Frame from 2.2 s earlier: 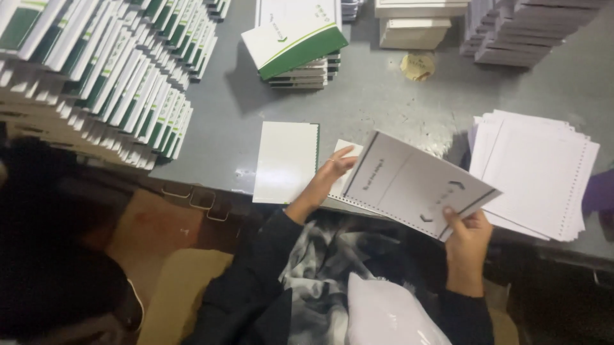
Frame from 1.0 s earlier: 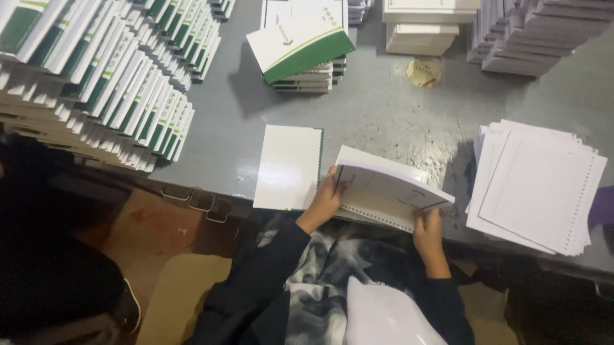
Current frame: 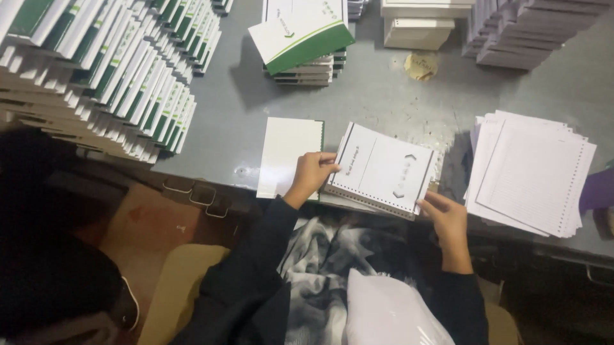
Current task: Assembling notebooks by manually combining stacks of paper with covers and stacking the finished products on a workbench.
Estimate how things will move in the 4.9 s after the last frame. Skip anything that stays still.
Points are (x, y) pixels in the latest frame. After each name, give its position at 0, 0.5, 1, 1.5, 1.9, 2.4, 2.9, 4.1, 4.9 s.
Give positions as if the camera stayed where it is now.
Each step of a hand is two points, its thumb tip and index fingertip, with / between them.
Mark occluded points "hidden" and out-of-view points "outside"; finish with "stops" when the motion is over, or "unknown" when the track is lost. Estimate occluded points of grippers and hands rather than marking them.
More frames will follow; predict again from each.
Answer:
green and white front cover: (290, 155) (290, 155) (290, 155) (290, 155) (290, 155) (280, 156) (338, 165) (377, 175) (374, 199)
left hand: (339, 168)/(336, 156) (337, 178)/(334, 168) (336, 178)/(333, 168) (336, 174)/(330, 167) (338, 176)/(328, 164) (277, 192)/(281, 167) (324, 211)/(313, 190) (335, 175)/(330, 160) (326, 206)/(310, 184)
right hand: (416, 201)/(424, 193) (412, 207)/(421, 199) (413, 208)/(422, 199) (415, 200)/(421, 199) (417, 199)/(424, 197) (380, 219)/(374, 209) (348, 218)/(354, 212) (410, 193)/(423, 182) (408, 226)/(435, 214)

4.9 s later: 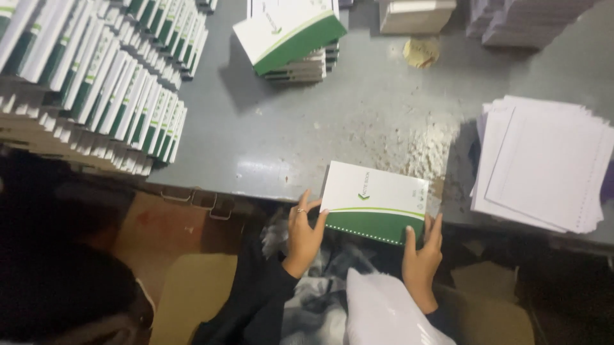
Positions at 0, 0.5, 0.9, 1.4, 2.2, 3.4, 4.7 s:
punched paper stack with title page: hidden hidden (370, 169) (363, 179) hidden hidden hidden
green and white front cover: (374, 203) (368, 223) (373, 175) (373, 180) (301, 184) outside outside
left hand: (325, 212)/(307, 190) (327, 233)/(319, 206) (319, 185)/(313, 167) (321, 188)/(313, 170) (226, 198)/(242, 183) (3, 227)/(28, 205) (65, 203)/(81, 186)
right hand: (412, 230)/(441, 215) (405, 247)/(418, 227) (401, 199)/(419, 177) (402, 200)/(426, 184) (344, 207)/(345, 170) outside (264, 64)/(281, 90)

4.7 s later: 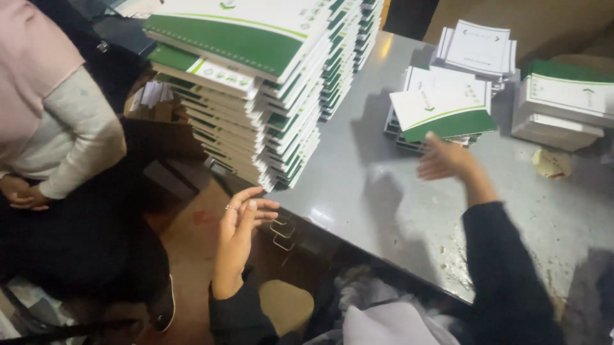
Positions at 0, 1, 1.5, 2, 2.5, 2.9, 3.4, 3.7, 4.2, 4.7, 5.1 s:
green and white front cover: (442, 112) (442, 93) (444, 92) (481, 112) (477, 263) (477, 263) (462, 260) (391, 252) (376, 232) (372, 235) (372, 235)
punched paper stack with title page: hidden hidden hidden (552, 107) outside outside outside outside outside outside outside
white punched back cover: hidden hidden hidden hidden outside outside outside outside outside (535, 264) (490, 261)
left hand: (250, 201)/(260, 189) (311, 201)/(317, 198) (325, 203)/(330, 201) (387, 231)/(396, 235) (457, 269)/(452, 259) (450, 269)/(436, 258) (438, 267)/(436, 258) (375, 251)/(372, 241) (379, 244)/(364, 223) (453, 284)/(452, 251) (456, 307)/(454, 264)
right hand: (426, 131)/(424, 156) (426, 117)/(441, 96) (488, 122)/(469, 104) (518, 162)/(509, 139) (466, 319)/(470, 301) (500, 310)/(519, 295) (478, 312)/(496, 298) (425, 327)/(430, 306) (537, 330)/(544, 322) (530, 328)/(547, 327) (536, 327)/(571, 328)

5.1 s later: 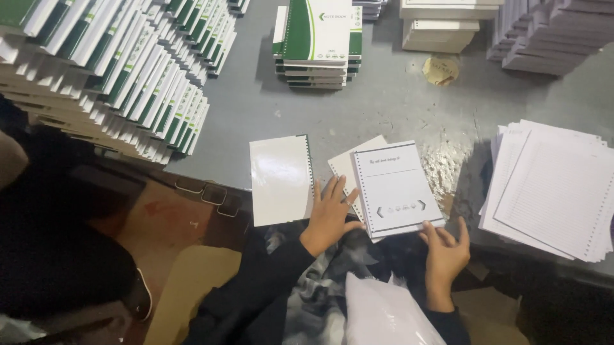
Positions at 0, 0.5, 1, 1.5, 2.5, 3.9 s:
punched paper stack with title page: (397, 189) (390, 194) (381, 212) (375, 215) (412, 198) (421, 75)
white punched back cover: (345, 174) (342, 192) (347, 173) stops
left hand: (364, 226)/(357, 188) (358, 223)/(355, 206) (347, 197)/(356, 193) (355, 204)/(352, 185) (368, 197)/(360, 197) (406, 188)/(405, 191)
right hand: (426, 224)/(457, 216) (422, 202)/(442, 193) (386, 236)/(388, 223) (399, 222)/(422, 206) (405, 213)/(410, 207) (402, 194)/(417, 179)

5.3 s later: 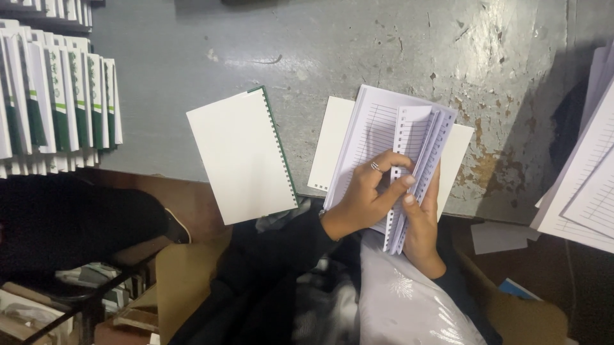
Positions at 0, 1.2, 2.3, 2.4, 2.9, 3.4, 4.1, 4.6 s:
punched paper stack with title page: (389, 158) (391, 159) (390, 160) (390, 161) (394, 165) (382, 189) (377, 196) (380, 206)
few lined punched sheets: hidden hidden hidden hidden (428, 167) (409, 164) outside outside
left hand: (413, 177)/(413, 167) (396, 172)/(403, 146) (415, 179)/(415, 165) (414, 178)/(415, 165) (401, 172)/(403, 166) (375, 183)/(379, 161) (327, 228)/(338, 212) (344, 245)/(351, 233)
right hand: (409, 191)/(440, 153) (403, 190)/(438, 151) (404, 191)/(440, 150) (404, 190)/(440, 150) (414, 188)/(451, 151) (404, 238)/(417, 208) outside (393, 249)/(385, 233)

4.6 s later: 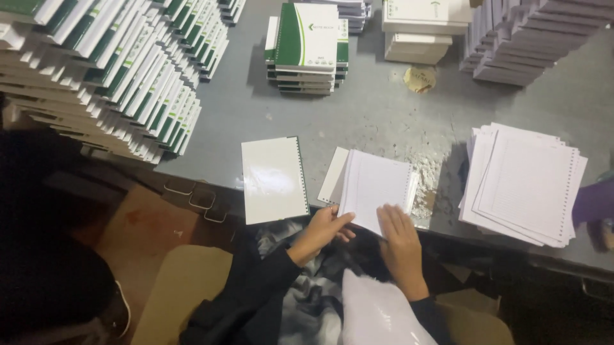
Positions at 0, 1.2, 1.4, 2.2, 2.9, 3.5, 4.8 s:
left hand: (353, 214)/(355, 215) (346, 176)/(340, 161) (347, 181)/(341, 164) (338, 179)/(340, 168) (333, 182)/(330, 174) (333, 183)/(330, 174) (294, 216)/(294, 179)
right hand: (381, 235)/(378, 210) (413, 212)/(419, 196) (411, 216)/(417, 199) (413, 216)/(421, 198) (404, 218)/(414, 211) (407, 219)/(417, 212) (408, 216)/(411, 207)

